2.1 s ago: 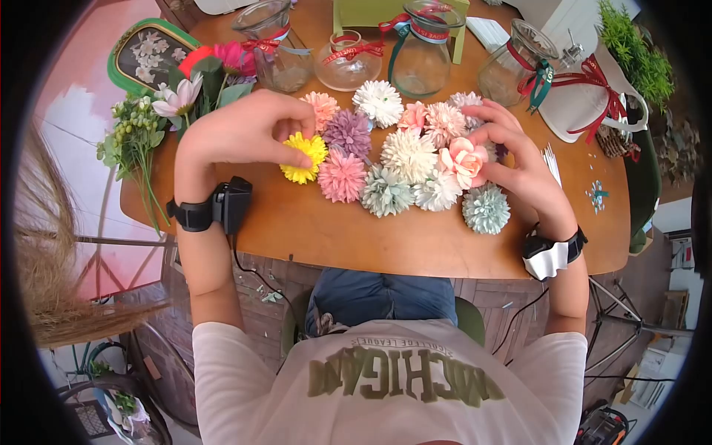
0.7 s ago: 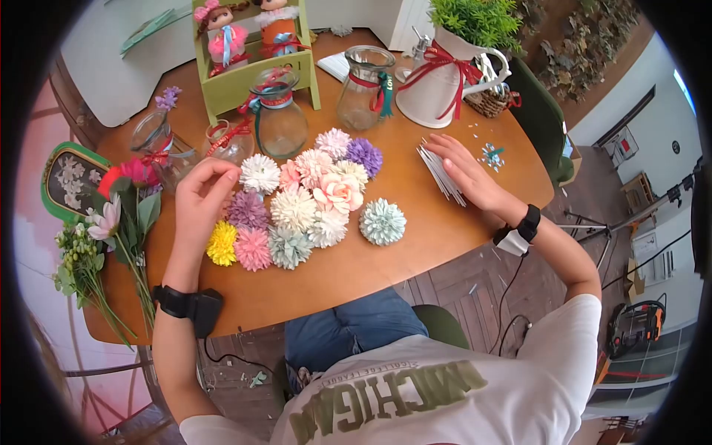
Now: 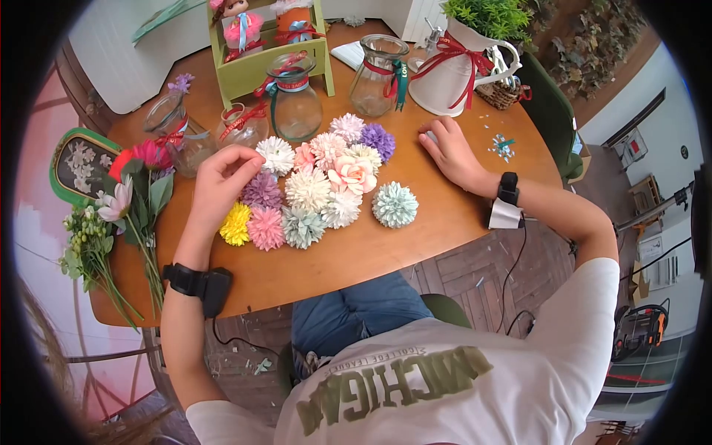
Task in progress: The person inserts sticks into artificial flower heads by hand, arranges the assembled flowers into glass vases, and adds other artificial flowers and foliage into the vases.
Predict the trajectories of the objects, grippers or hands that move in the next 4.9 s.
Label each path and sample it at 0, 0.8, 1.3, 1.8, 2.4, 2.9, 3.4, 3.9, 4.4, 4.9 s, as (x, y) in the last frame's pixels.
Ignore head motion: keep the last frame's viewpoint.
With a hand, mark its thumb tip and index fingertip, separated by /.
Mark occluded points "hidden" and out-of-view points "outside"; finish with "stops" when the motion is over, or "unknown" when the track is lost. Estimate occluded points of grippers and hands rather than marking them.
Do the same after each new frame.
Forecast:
left hand: (258, 162)/(260, 163) (260, 165)/(261, 165) (256, 164)/(255, 163) (256, 164)/(255, 165) (253, 160)/(255, 162) (249, 160)/(250, 163) (251, 162)/(252, 164) (241, 103)/(242, 101) outside outside
right hand: (423, 140)/(424, 132) (441, 131)/(428, 131) (460, 106)/(465, 84) (446, 49)/(473, 43) (448, 53)/(465, 41) outside outside outside outside outside

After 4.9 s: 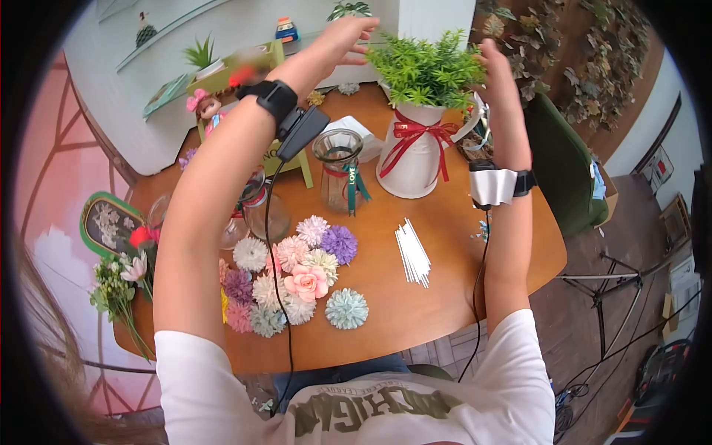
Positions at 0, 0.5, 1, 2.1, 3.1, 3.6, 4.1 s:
clear glass spray bottle: hidden hidden hidden (494, 71) (519, 79) (498, 53) (499, 62)
left hand: (385, 33)/(372, 34) (357, 112)/(355, 105) (358, 117)/(344, 111) (346, 94)/(335, 90) (304, 233)/(315, 201) (286, 207)/(291, 185) (284, 210)/(289, 184)
right hand: (484, 39)/(475, 46) (461, 86)/(452, 87) (422, 112)/(417, 96) (483, 72)/(481, 65) (497, 22)/outside (468, 6)/outside (464, 15)/(453, 1)

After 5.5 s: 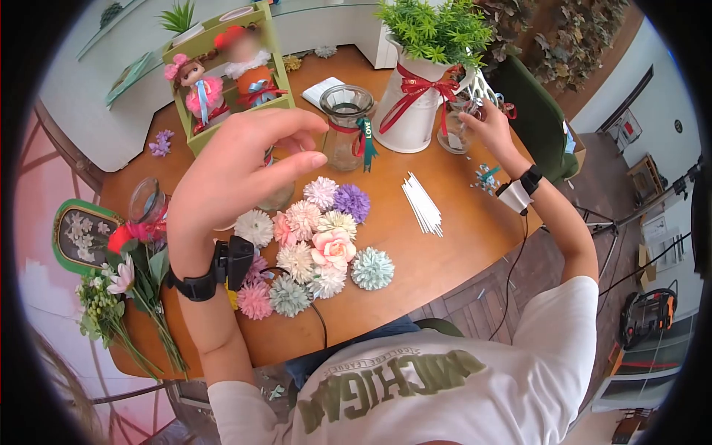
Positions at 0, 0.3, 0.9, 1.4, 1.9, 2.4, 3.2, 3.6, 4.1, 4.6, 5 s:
glass vase with red and green LOVE ribbon: (346, 129) (346, 129) (346, 129) (346, 129) (342, 136) (344, 141) (338, 148) stops
pink pompom flower head: (256, 298) (256, 298) (256, 298) (256, 298) (256, 298) (256, 298) (256, 298) (256, 298) (256, 298) (239, 311) (251, 289)
gray-green flower head with blue ribbon: (289, 295) (289, 295) (289, 295) (289, 295) (289, 295) (289, 295) (289, 295) (264, 331) (279, 332) (287, 309) (294, 291)
left hand: (314, 158)/(319, 127) (310, 169)/(314, 138) (329, 185)/(331, 151) (332, 196)/(338, 162) (267, 187)/(268, 189) (258, 270)/(262, 224) (49, 238)/(60, 218) unknown
right hand: (460, 116)/(472, 106) (476, 124)/(489, 102) (404, 207)/(397, 181) (386, 180)/(382, 164) (333, 119)/(339, 74) (338, 136)/(336, 90) (259, 322)/(220, 311) (262, 346)/(235, 329) (254, 334)/(230, 332) (263, 321)/(242, 313) (330, 274)/(317, 259)

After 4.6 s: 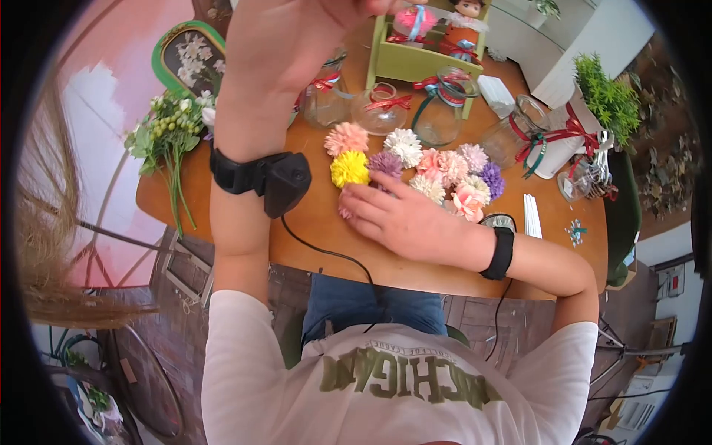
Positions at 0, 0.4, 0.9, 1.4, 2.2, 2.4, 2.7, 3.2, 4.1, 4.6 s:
peach pompom flower head: (347, 140) (347, 140) (347, 140) (347, 140) (351, 137) (356, 137) (362, 124) (468, 62) (486, 90) (489, 105)
pink pompom flower head: (350, 208) (384, 193) stops
thin white stick: hidden hidden hidden (542, 187) (509, 107) (512, 107) (513, 110) (521, 123) (522, 111) (516, 126)
left hand: outside (462, 119)/(467, 110) (447, 188)/(456, 170) (474, 205)/(488, 199) (355, 128)/(351, 113) (352, 141)/(349, 130) (363, 116)/(362, 110) (465, 55)/(470, 49) (471, 69)/(492, 69) (493, 95)/(488, 95)
right hand: (374, 229)/(356, 211) (478, 219)/(477, 200) (534, 213)/(541, 212) (544, 202)/(548, 201) (511, 125)/(511, 115) (515, 126)/(516, 118) (516, 131)/(517, 123) (516, 145)/(516, 136) (521, 130)/(520, 123) (511, 134)/(512, 129)

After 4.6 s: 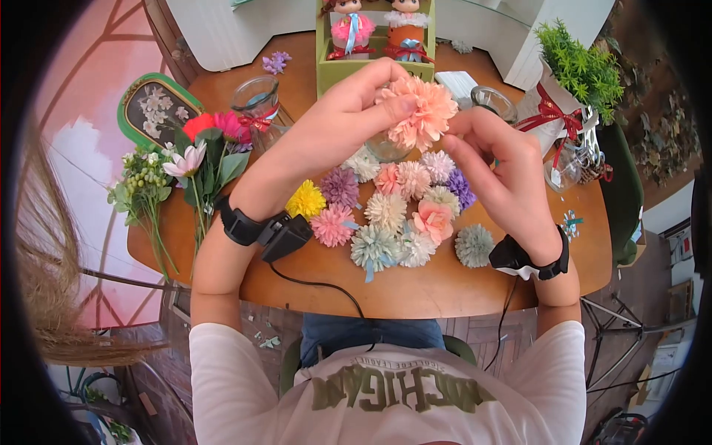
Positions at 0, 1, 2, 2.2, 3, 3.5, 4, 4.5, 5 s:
peach pompom flower head: (416, 112) (525, 89) (464, 190) stops
mint blue pompom flower head: (475, 245) (477, 250) (416, 225) (427, 203) (434, 113) (435, 116) (435, 106) stops
thin white stick: (443, 133) hidden (470, 233) stops
thin white stick: hidden hidden hidden hidden (509, 184) (498, 168) (475, 140) (457, 131) (462, 136)
left hand: (416, 101)/(416, 100) (468, 267)/(489, 237) (406, 229)/(426, 208) (412, 213)/(426, 192) (405, 98)/(434, 90) (413, 91)/(436, 95) (424, 117)/(434, 88) (425, 113)/(426, 79) (427, 116)/(427, 79)
right hand: (450, 141)/(452, 134) (539, 120)/(534, 100) (507, 202)/(511, 197) (525, 214)/(533, 213) (526, 196)/(527, 198) (523, 219)/(525, 221) (488, 165)/(493, 164) (474, 150)/(480, 151) (477, 150)/(481, 150)

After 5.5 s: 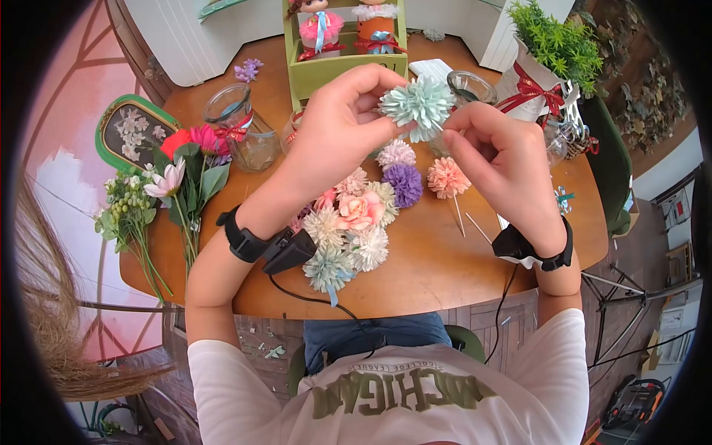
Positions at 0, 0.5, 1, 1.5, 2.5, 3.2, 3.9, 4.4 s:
mint blue pompom flower head: (418, 107) (425, 140) (437, 204) stops
violet pompom flower head: (403, 185) (403, 185) (403, 185) (394, 197) (380, 70) (381, 71) (381, 69) (396, 86)
thin white stick: (442, 130) (451, 188) (439, 246) stops
thin white stick: (478, 228) (478, 228) (475, 221) (468, 219) (418, 100) (420, 96) (420, 96) (425, 107)
left hand: (404, 117)/(409, 88) (408, 147)/(418, 126) (416, 196)/(445, 166) (375, 197)/(396, 185) (348, 56)/(376, 40) (360, 63)/(373, 44) (360, 63)/(370, 43) (385, 92)/(378, 69)
right hand: (453, 136)/(458, 138) (486, 138)/(492, 137) (490, 230)/(498, 229) (493, 233)/(490, 234) (444, 128)/(440, 120) (445, 116)/(442, 115) (447, 116)/(444, 115) (441, 116)/(439, 115)

